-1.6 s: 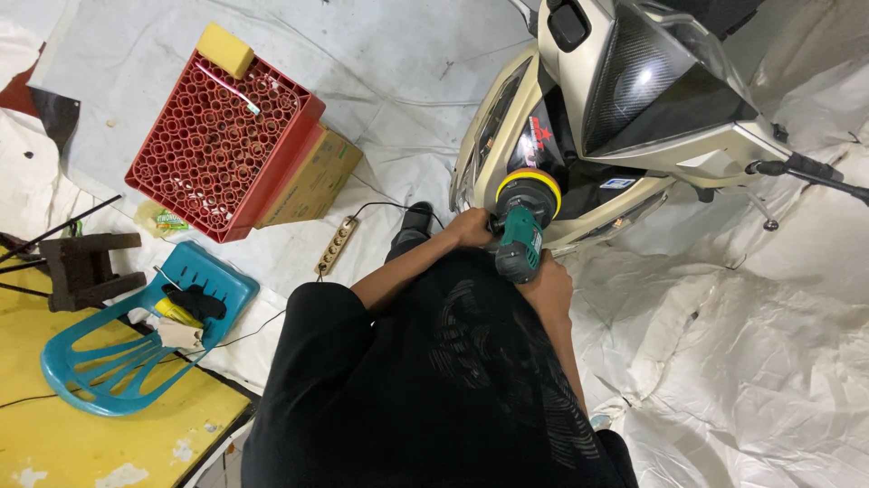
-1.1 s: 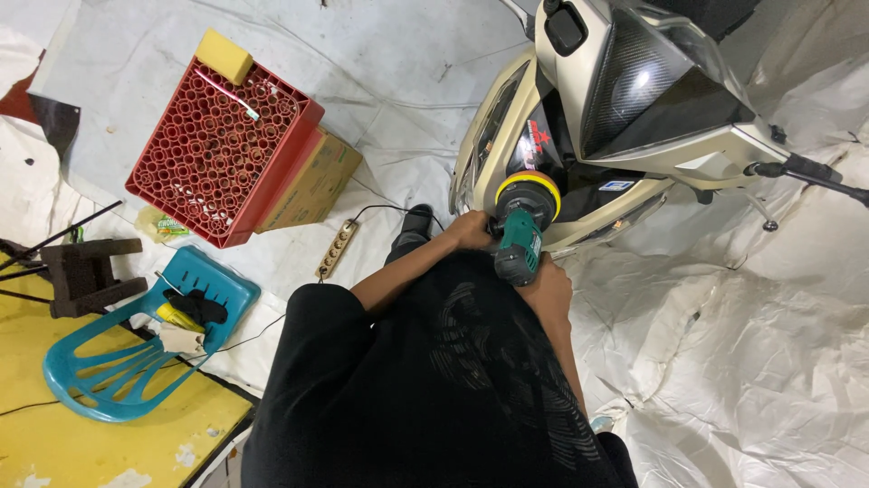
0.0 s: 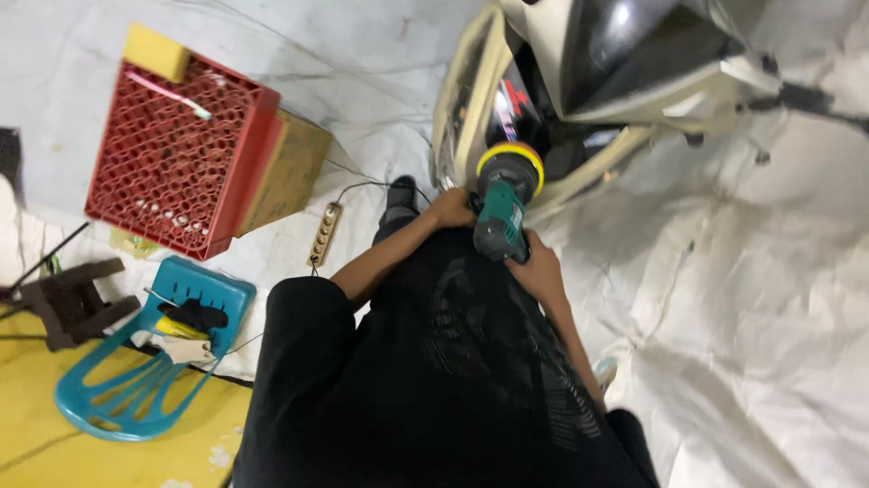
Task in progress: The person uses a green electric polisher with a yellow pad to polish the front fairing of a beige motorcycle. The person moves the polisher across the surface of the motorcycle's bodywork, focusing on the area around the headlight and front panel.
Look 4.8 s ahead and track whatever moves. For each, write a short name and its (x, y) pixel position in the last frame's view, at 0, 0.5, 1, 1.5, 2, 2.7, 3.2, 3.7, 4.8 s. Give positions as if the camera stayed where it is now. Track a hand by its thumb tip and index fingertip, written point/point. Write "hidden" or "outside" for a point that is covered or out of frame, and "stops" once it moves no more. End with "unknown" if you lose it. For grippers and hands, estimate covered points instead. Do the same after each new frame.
green electric polisher with yellow pad: (504, 202) (502, 195) (500, 195) (501, 196) (499, 198) (503, 200) (485, 204) (477, 202) (483, 194)
left hand: (474, 220)/(470, 213) (470, 209)/(465, 204) (479, 205)/(464, 207) (464, 197)/(453, 201) (471, 200)/(462, 202) (482, 201)/(468, 205) (464, 215)/(449, 215) (459, 210)/(442, 212) (447, 201)/(441, 199)
right hand: (508, 263)/(520, 236) (502, 254)/(516, 233) (499, 254)/(514, 234) (499, 260)/(511, 241) (496, 267)/(498, 239) (495, 267)/(495, 241) (484, 273)/(485, 246) (470, 271)/(478, 247) (474, 263)/(493, 248)

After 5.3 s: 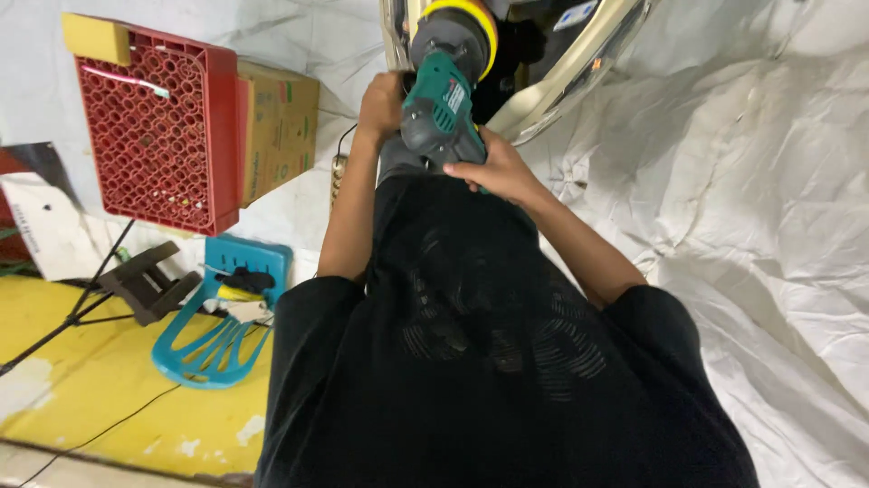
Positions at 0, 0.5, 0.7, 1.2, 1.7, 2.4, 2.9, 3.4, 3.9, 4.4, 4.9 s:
green electric polisher with yellow pad: (444, 81) (442, 60) (444, 64) (452, 70) (452, 65) (449, 62) (450, 63) (446, 66) (449, 71) (446, 75) (452, 82)
left hand: (411, 93)/(410, 75) (418, 82)/(408, 72) (409, 87)/(411, 75) (412, 83)/(409, 81) (408, 78)/(407, 73) (404, 73)/(408, 67) (404, 74)/(406, 67) (402, 67)/(397, 71) (408, 76)/(402, 79) (399, 68)/(397, 79) (406, 79)/(405, 85)
right hand: (451, 169)/(457, 136) (434, 147)/(443, 123) (420, 150)/(445, 137) (416, 148)/(438, 140) (419, 143)/(435, 141) (415, 141)/(430, 139) (416, 145)/(433, 139) (412, 143)/(432, 134) (414, 148)/(439, 137) (419, 159)/(446, 146) (430, 162)/(455, 144)

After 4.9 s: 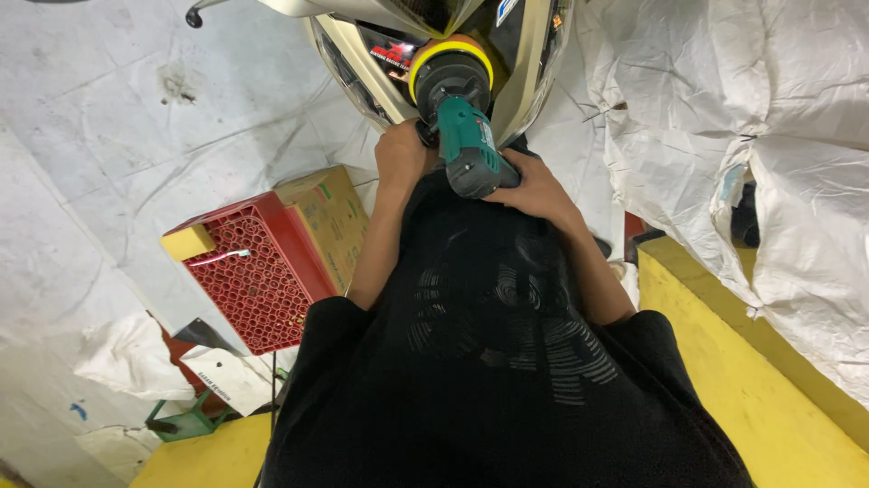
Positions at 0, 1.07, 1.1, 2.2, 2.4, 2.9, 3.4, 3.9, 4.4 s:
green electric polisher with yellow pad: (460, 118) (463, 122) (463, 122) (471, 118) (474, 115) (479, 110) (478, 109) (478, 115) (475, 116)
left hand: (420, 140)/(421, 144) (426, 149)/(423, 150) (425, 150)/(423, 150) (443, 150)/(432, 146) (452, 150)/(434, 134) (465, 138)/(433, 129) (462, 144)/(436, 143) (462, 151)/(437, 147) (457, 149)/(438, 150)
right hand: (482, 198)/(493, 167) (486, 196)/(492, 166) (486, 196)/(492, 166) (492, 185)/(495, 166) (494, 183)/(501, 162) (499, 176)/(527, 108) (500, 172)/(509, 95) (497, 165)/(507, 100) (495, 160)/(503, 95)

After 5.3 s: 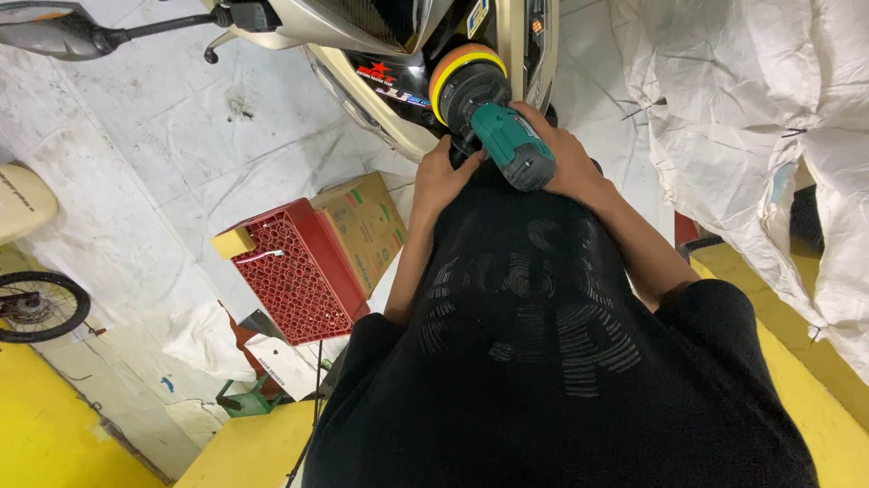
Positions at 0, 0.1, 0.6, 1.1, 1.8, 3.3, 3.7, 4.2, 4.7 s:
green electric polisher with yellow pad: (490, 119) (489, 119) (488, 120) (487, 120) (488, 118) (518, 114) (498, 118) (494, 125) (493, 114)
left hand: (473, 150)/(460, 155) (475, 151)/(460, 156) (477, 151)/(461, 156) (474, 153)/(460, 156) (474, 152)/(459, 154) (507, 151)/(490, 154) (487, 152)/(476, 145) (481, 156)/(467, 152) (484, 150)/(470, 146)
right hand: (504, 156)/(509, 96) (504, 156)/(509, 97) (503, 156)/(508, 96) (501, 159)/(507, 97) (504, 158)/(508, 97) (540, 148)/(551, 101) (509, 158)/(522, 106) (496, 172)/(517, 124) (496, 163)/(511, 107)

